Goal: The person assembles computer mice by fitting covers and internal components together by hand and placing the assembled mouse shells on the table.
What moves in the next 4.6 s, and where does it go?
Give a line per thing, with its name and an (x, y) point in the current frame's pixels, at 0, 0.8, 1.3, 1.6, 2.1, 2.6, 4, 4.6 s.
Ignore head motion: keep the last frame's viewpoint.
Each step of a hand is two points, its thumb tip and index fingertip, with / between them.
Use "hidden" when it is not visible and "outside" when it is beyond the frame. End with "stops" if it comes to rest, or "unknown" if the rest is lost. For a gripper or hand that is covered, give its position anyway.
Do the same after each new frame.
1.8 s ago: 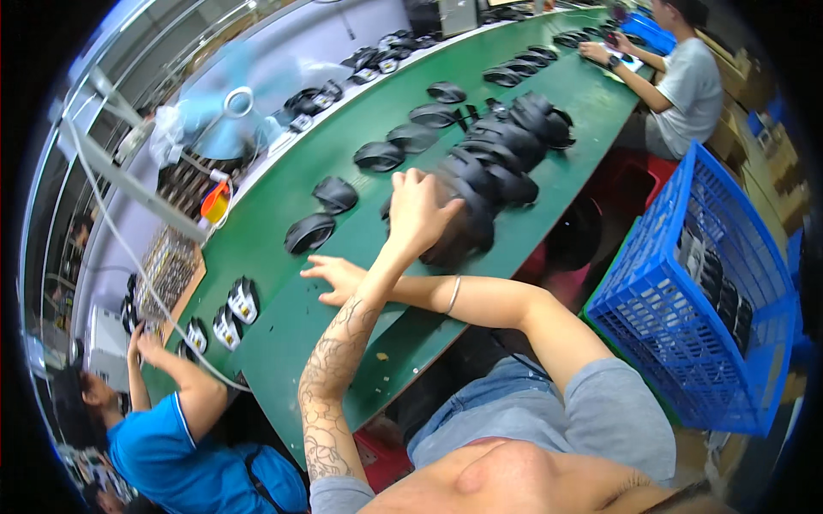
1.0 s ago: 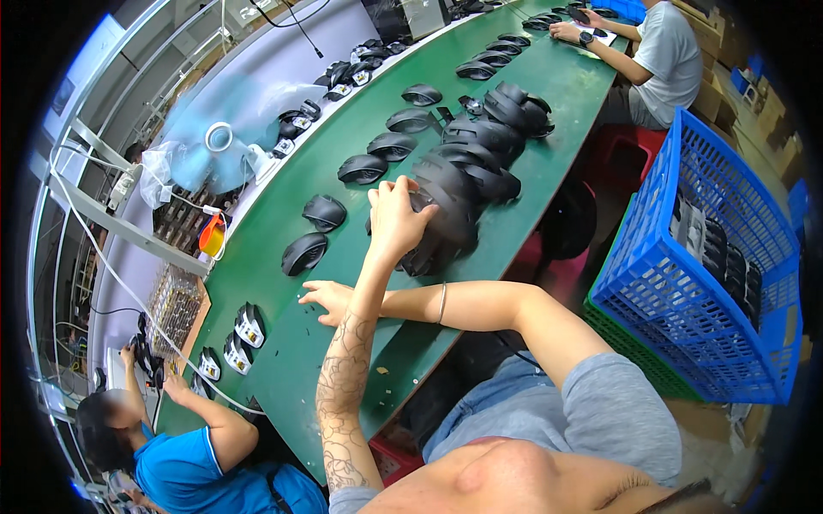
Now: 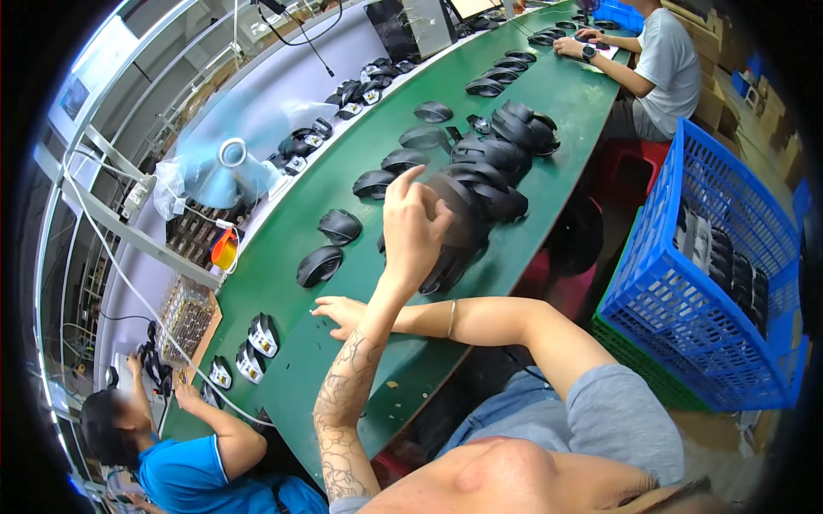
black mouse top cover: (435, 197) (309, 319) (314, 312) (314, 317) (312, 314) (313, 306) (300, 331) (299, 330)
mouse body with white inner frame: (262, 335) (262, 335) (262, 335) (262, 335) (273, 321) (282, 323) (308, 340) (304, 337)
left hand: (437, 206)/(430, 204) (323, 323)/(317, 322) (319, 318)/(303, 318) (303, 319)/(298, 317) (289, 302)/(260, 315) (268, 314)/(282, 309) (299, 329)/(297, 323) (308, 326)/(291, 320)
right hand: (332, 334)/(311, 312) (331, 329)/(301, 313) (334, 312)/(304, 298) (329, 322)/(305, 306) (328, 320)/(315, 311) (328, 312)/(317, 301) (325, 332)/(306, 303) (327, 312)/(323, 313)

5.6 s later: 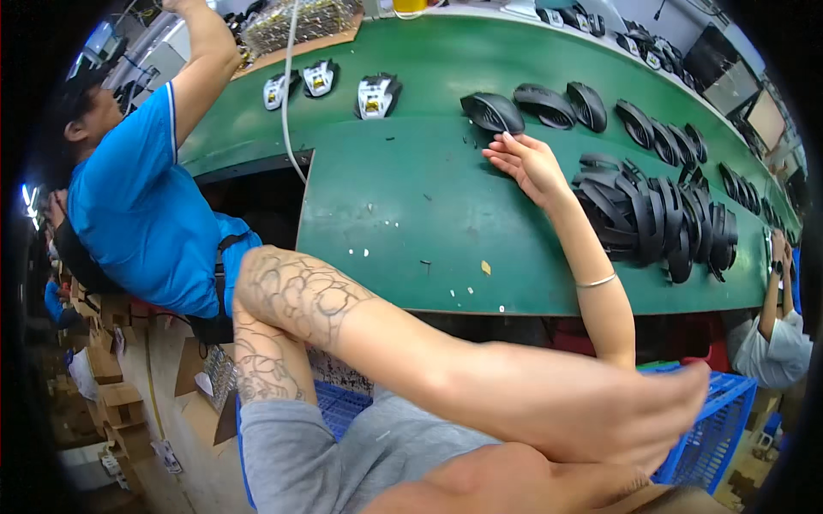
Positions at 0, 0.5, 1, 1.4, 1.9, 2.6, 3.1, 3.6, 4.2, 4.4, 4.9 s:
black mouse top cover: (492, 111) (503, 116) (499, 116) (520, 88) stops
mouse body with white inner frame: (491, 118) (500, 122) (498, 120) (519, 95) stops
black mouse top cover: hidden hidden hidden hidden (648, 210) (646, 147) (490, 130) (503, 135) (496, 137) (473, 134) (484, 133)
mouse body with white inner frame: (377, 96) (377, 96) (377, 96) (377, 96) (377, 96) (377, 96) (377, 96) (377, 96) (411, 87) (379, 89) (425, 136)
left hand: (615, 433)/(661, 414) (545, 351)/(606, 410) (602, 381)/(648, 429) (553, 314)/(579, 339) (637, 232)/(661, 195) (638, 149)/(637, 127) (503, 134)/(499, 116) (488, 122)/(490, 119) (428, 91)/(390, 85) (400, 80)/(363, 75) (394, 111)/(419, 111)
right hand: (507, 131)/(495, 140) (485, 140)/(478, 153) (477, 145)/(473, 146) (475, 154)/(469, 134) (471, 155)/(464, 144) (467, 164)/(467, 134) (487, 152)/(503, 109) (495, 148)/(510, 112) (491, 151)/(498, 133) (468, 152)/(474, 135) (477, 165)/(483, 113)

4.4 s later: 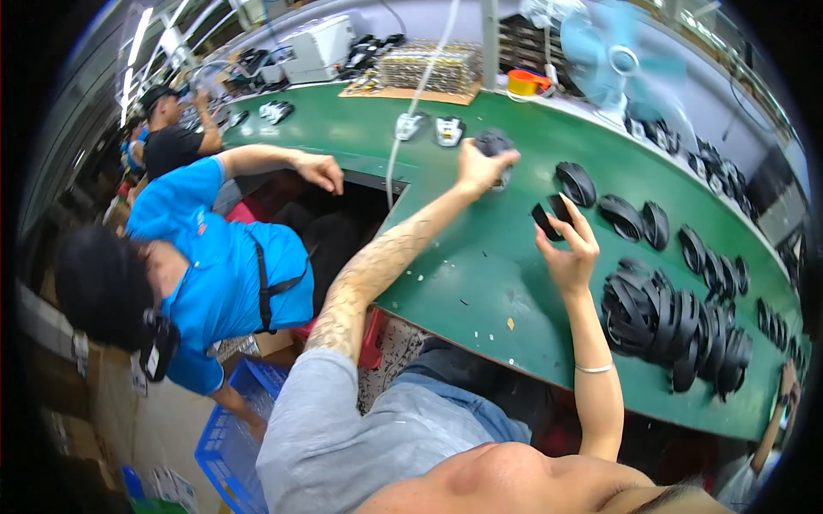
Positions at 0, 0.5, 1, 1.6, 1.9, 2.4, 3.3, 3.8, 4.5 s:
black mouse top cover: (552, 216) (559, 219) (545, 221) (543, 231) (545, 236) (534, 225) (530, 219) (519, 213) (525, 213)
mouse body with white inner frame: (495, 155) (516, 205) (528, 221) (534, 235) (535, 239) (529, 230) (526, 225) (515, 220) (521, 219)
left hand: (512, 155)/(486, 140) (500, 178)/(518, 186) (514, 194)/(540, 197) (529, 204)/(535, 205) (530, 208)/(537, 212) (533, 214)/(527, 203) (535, 217)/(524, 200) (525, 210)/(512, 190) (528, 209)/(518, 189)
right hand: (544, 228)/(552, 216) (547, 242)/(564, 202) (536, 245)/(561, 210) (537, 244)/(564, 216) (540, 244)/(566, 221) (532, 248)/(557, 215) (534, 252)/(554, 220) (545, 233)/(534, 233) (548, 235)/(542, 230)

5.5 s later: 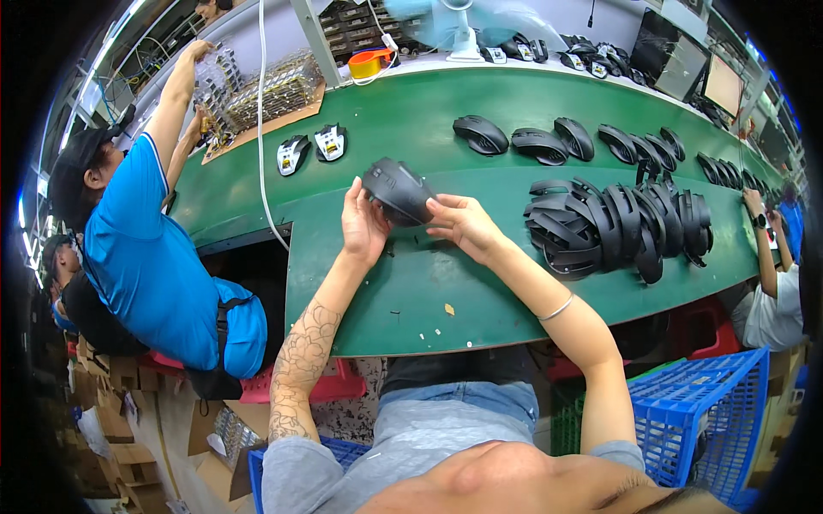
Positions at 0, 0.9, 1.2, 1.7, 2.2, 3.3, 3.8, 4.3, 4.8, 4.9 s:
black mouse top cover: (399, 190) (445, 157) (462, 141) stops
mouse body with white inner frame: (396, 199) (444, 162) (459, 146) stops
black mouse top cover: hidden hidden hidden hidden (609, 206) (395, 140) (427, 189) (427, 191) (429, 200) (427, 201)
left hand: (355, 178)/(388, 172) (375, 182)/(406, 179) (386, 189)/(410, 183) (511, 228)/(519, 214) (596, 191)/(620, 188) (393, 173)/(378, 164) (409, 209)/(413, 197) (410, 200)/(413, 195) (417, 207)/(419, 207) (416, 206)/(419, 206)
right hand: (427, 203)/(420, 203) (463, 191)/(467, 168) (454, 200)/(449, 168) (438, 207)/(437, 190) (428, 213)/(425, 196) (448, 193)/(457, 170) (428, 212)/(415, 181) (433, 211)/(429, 169) (427, 218)/(423, 192) (427, 215)/(423, 193)

